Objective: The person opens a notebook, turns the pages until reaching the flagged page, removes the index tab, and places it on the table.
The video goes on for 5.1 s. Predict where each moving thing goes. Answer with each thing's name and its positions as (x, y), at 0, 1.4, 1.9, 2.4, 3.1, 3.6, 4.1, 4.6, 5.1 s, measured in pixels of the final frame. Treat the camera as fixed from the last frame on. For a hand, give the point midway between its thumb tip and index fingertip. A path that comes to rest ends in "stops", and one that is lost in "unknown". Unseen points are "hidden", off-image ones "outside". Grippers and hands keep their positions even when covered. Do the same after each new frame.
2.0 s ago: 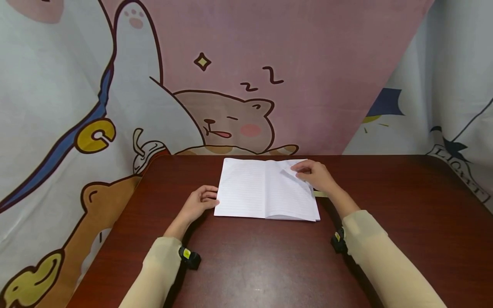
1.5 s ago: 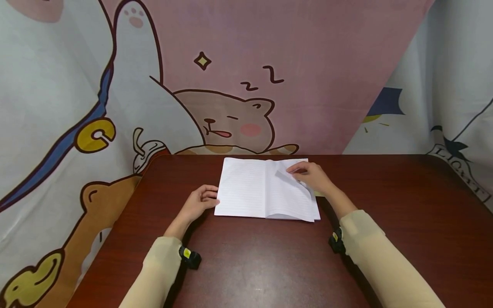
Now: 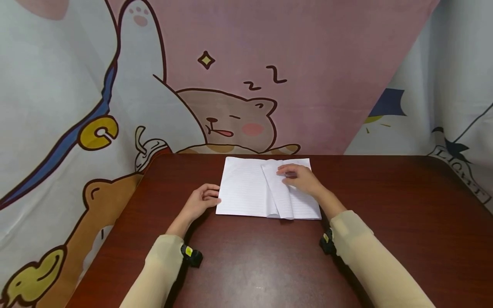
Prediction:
right hand: (286, 177) (282, 179) (280, 177) (277, 180) (270, 182) (264, 185) (264, 189) (264, 189) (274, 182)

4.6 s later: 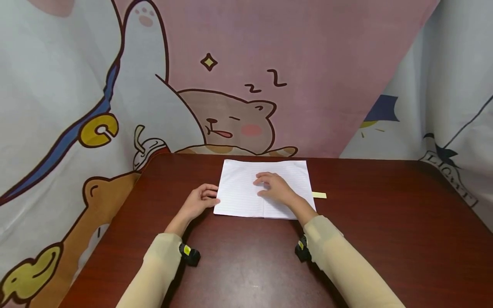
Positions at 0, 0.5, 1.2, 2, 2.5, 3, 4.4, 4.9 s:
right hand: (262, 189) (272, 183) (305, 173) (307, 170) (307, 171) (306, 173) (310, 171) (309, 171)

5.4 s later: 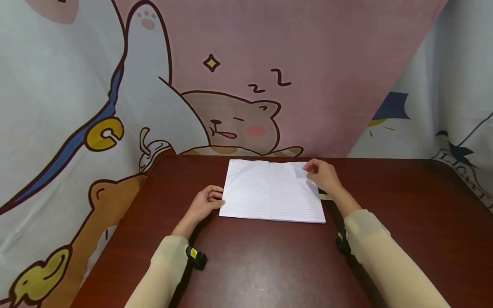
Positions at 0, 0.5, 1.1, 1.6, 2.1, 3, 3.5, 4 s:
right hand: (312, 172) (306, 173) (305, 175) (303, 176) (301, 179) (306, 172) (316, 175) (313, 184)

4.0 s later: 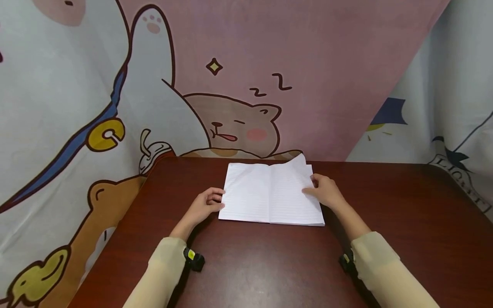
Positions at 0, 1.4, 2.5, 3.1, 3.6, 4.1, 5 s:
right hand: (312, 187) (289, 186) (275, 186) (270, 191) (277, 186) (296, 175) (314, 172)

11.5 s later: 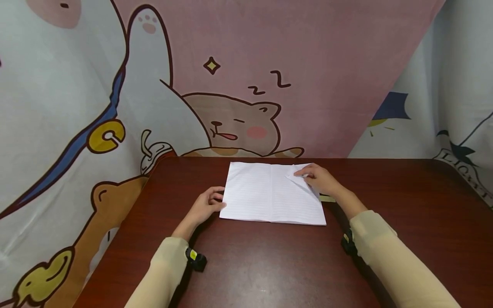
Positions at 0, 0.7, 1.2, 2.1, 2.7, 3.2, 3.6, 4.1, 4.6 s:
right hand: (306, 177) (301, 179) (300, 179) (296, 182) (293, 182) (288, 183) (282, 184) (277, 184) (268, 187)

